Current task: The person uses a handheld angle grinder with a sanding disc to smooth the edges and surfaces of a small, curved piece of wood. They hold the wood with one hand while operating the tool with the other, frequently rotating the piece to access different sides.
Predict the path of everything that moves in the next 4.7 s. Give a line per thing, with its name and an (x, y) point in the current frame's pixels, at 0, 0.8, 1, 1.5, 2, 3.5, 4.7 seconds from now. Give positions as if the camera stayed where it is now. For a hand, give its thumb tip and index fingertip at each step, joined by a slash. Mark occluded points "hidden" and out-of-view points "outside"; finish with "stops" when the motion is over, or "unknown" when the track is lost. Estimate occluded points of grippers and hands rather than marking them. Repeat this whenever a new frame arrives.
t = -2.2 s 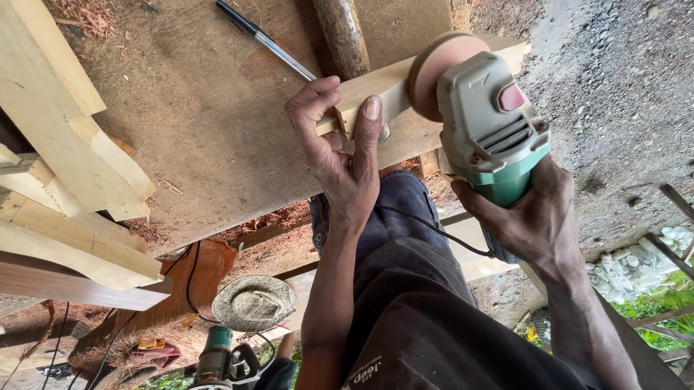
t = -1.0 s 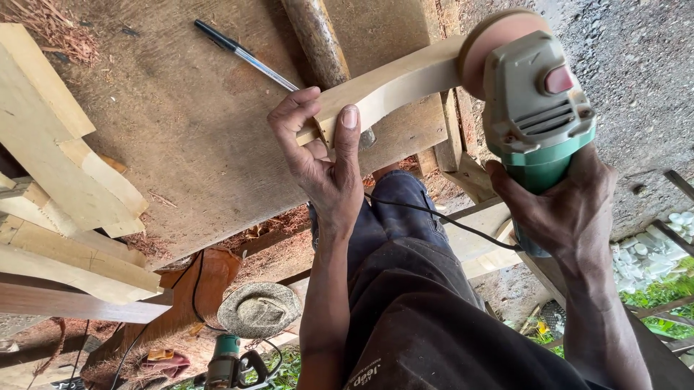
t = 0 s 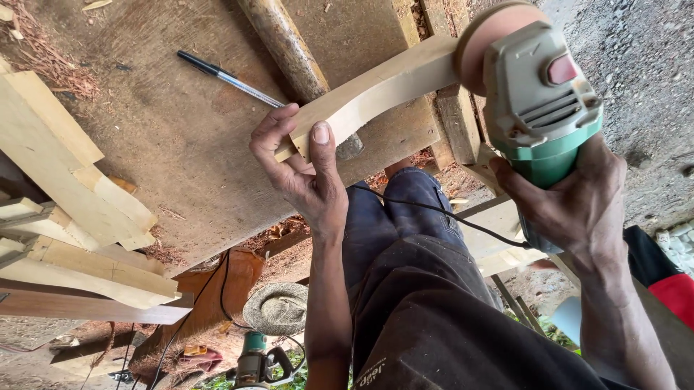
green and grey angle grinder: (542, 119) (561, 109) (549, 117) (559, 108) (566, 99) (543, 171) (502, 166)
curved pale wood piece: (385, 89) (396, 83) (397, 80) (403, 75) (401, 79) (325, 94) (421, 69)
left hand: (316, 129)/(295, 119) (321, 125)/(298, 114) (323, 124)/(300, 118) (325, 123)/(304, 117) (326, 121)/(305, 115) (259, 145)/(178, 116) (342, 138)/(340, 98)
right hand: (502, 164)/(548, 133) (513, 159)/(558, 115) (510, 164)/(546, 119) (519, 154)/(552, 112) (523, 152)/(558, 104) (514, 192)/(539, 186) (473, 213)/(499, 179)

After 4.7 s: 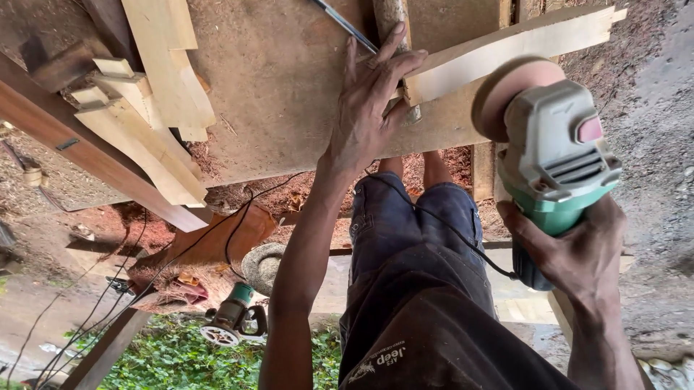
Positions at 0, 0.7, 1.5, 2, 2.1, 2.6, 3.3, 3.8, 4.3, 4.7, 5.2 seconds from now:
green and grey angle grinder: (553, 171) (513, 138) (526, 131) (531, 135) (514, 142) (517, 140) (510, 130) (518, 120) (545, 115) (515, 127) (593, 120)
curved pale wood piece: (507, 54) (512, 45) (521, 42) (524, 44) (515, 45) (516, 45) (519, 42) (526, 36) (452, 69) (519, 41) (487, 57)
left hand: (405, 104)/(422, 57) (401, 100)/(419, 55) (402, 105)/(420, 57) (405, 103)/(419, 56) (397, 102)/(420, 56) (397, 106)/(419, 57) (395, 98)/(421, 56) (394, 101)/(421, 55) (393, 93)/(424, 54) stops
right hand: (507, 208)/(545, 186) (475, 182)/(523, 147) (488, 174)/(521, 151) (487, 180)/(529, 142) (481, 189)/(516, 163) (484, 181)/(517, 156) (478, 176)/(513, 148) (484, 167)/(517, 142) (504, 161)/(536, 135) (482, 177)/(517, 138) (535, 164)/(575, 124)

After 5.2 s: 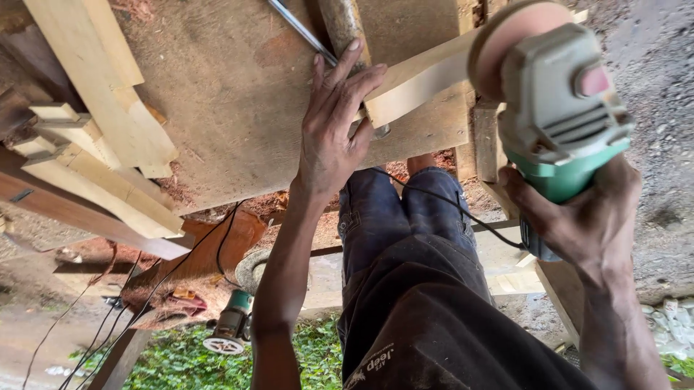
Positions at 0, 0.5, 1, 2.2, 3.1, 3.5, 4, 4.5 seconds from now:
green and grey angle grinder: (562, 130) (606, 142) (500, 136) (552, 122) (555, 118) (597, 113) (606, 103) (572, 113)
curved pale wood piece: (450, 70) (437, 67) (400, 80) (425, 63) (425, 64) (423, 65) (436, 58) (439, 60)
left hand: (361, 110)/(384, 74) (345, 124)/(353, 81) (340, 118)/(350, 78) (329, 112)/(349, 78) (328, 111)/(347, 75) (328, 111)/(349, 74) (328, 116)/(352, 72) (325, 117)/(351, 71)
right hand: (508, 178)/(545, 133) (538, 184)/(587, 151) (462, 183)/(496, 155) (505, 161)/(573, 116) (510, 161)/(572, 128) (536, 157)/(597, 127) (549, 150)/(597, 122) (532, 159)/(579, 110)

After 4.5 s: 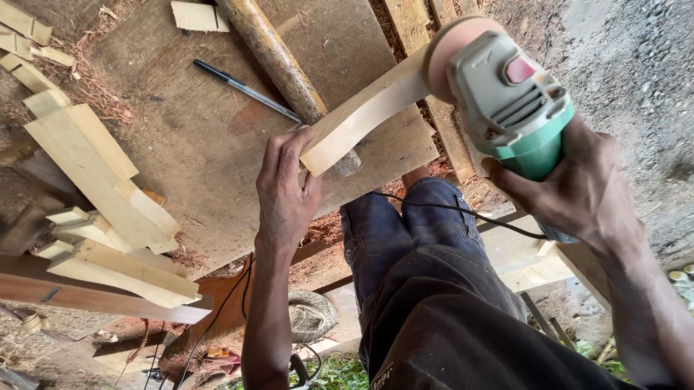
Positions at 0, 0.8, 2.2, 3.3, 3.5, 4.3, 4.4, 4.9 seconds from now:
green and grey angle grinder: (512, 119) (548, 100) (573, 164) (480, 150) (504, 143) (518, 139) (531, 134) (517, 139)
left hand: (299, 170)/(309, 128) (304, 164)/(308, 128) (302, 158)/(303, 120) (350, 101)/(344, 104) (351, 104)/(344, 102) (350, 106)/(351, 104) stops
right hand: (489, 167)/(519, 114) (515, 149)/(554, 105) (528, 201)/(560, 172) (455, 191)/(507, 118) (473, 186)/(521, 144) (487, 179)/(533, 154) (497, 174)/(541, 143) (491, 181)/(526, 148)

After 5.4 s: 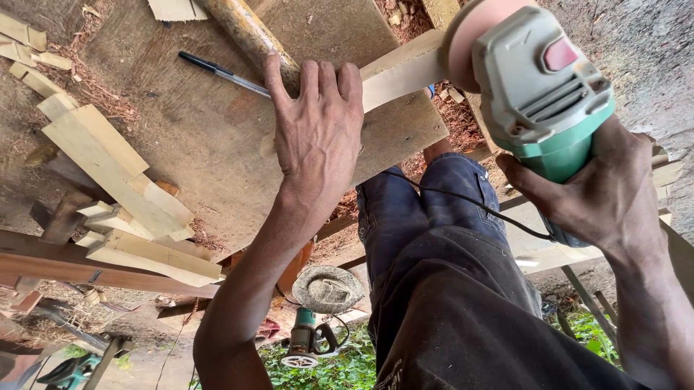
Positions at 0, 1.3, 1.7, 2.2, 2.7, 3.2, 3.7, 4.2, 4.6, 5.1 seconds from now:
green and grey angle grinder: (544, 110) (589, 167) (580, 176) (572, 182) (560, 182) (572, 182) (574, 178) (564, 182) (510, 181) (421, 151)
curved pale wood piece: (380, 82) (374, 176) (365, 189) (356, 187) (381, 121) (380, 135) (386, 128) (325, 128) (314, 112) (296, 117)
left hand: (336, 86)/(342, 83) (419, 239)/(394, 249) (421, 244)/(388, 262) (402, 242)/(366, 245) (391, 181)/(398, 182) (438, 204)/(372, 194) (405, 182)/(376, 183) (313, 175)/(275, 158) (286, 154)/(257, 133) (266, 153)/(252, 134)
right hand: (506, 159)/(550, 124) (546, 188)/(580, 169) (541, 197)/(573, 182) (532, 205)/(566, 186) (522, 206)/(554, 178) (536, 202)/(569, 180) (536, 199)/(569, 180) (523, 209)/(557, 197) (468, 219)/(507, 172) (394, 199)/(425, 167)

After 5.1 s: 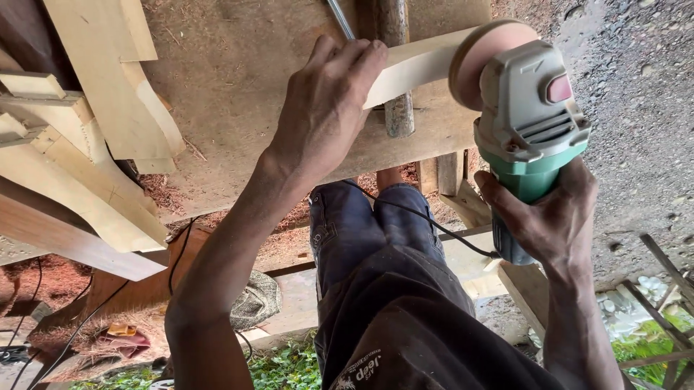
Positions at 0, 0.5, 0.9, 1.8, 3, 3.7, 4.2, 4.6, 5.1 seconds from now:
green and grey angle grinder: (531, 135) (499, 135) (509, 134) (544, 129) (503, 125) (538, 126) (588, 120) (535, 121) (591, 117)
curved pale wood piece: (428, 63) (408, 69) (415, 65) (445, 56) (411, 65) (438, 56) (451, 51) (440, 55) (458, 52)
left hand: (352, 94)/(375, 62) (354, 82)/(376, 59) (354, 85)/(377, 60) (352, 91)/(380, 64) (348, 88)/(379, 63) (354, 93)/(382, 59) (356, 90)/(381, 58) (358, 90)/(383, 58) (364, 95)/(394, 51)
right hand: (484, 176)/(518, 154) (461, 176)/(487, 149) (470, 172)/(504, 152) (499, 162)/(562, 108) (466, 167)/(496, 139) (496, 161)/(541, 137) (529, 153)/(578, 127) (500, 160)/(543, 131) (540, 151)/(573, 146)

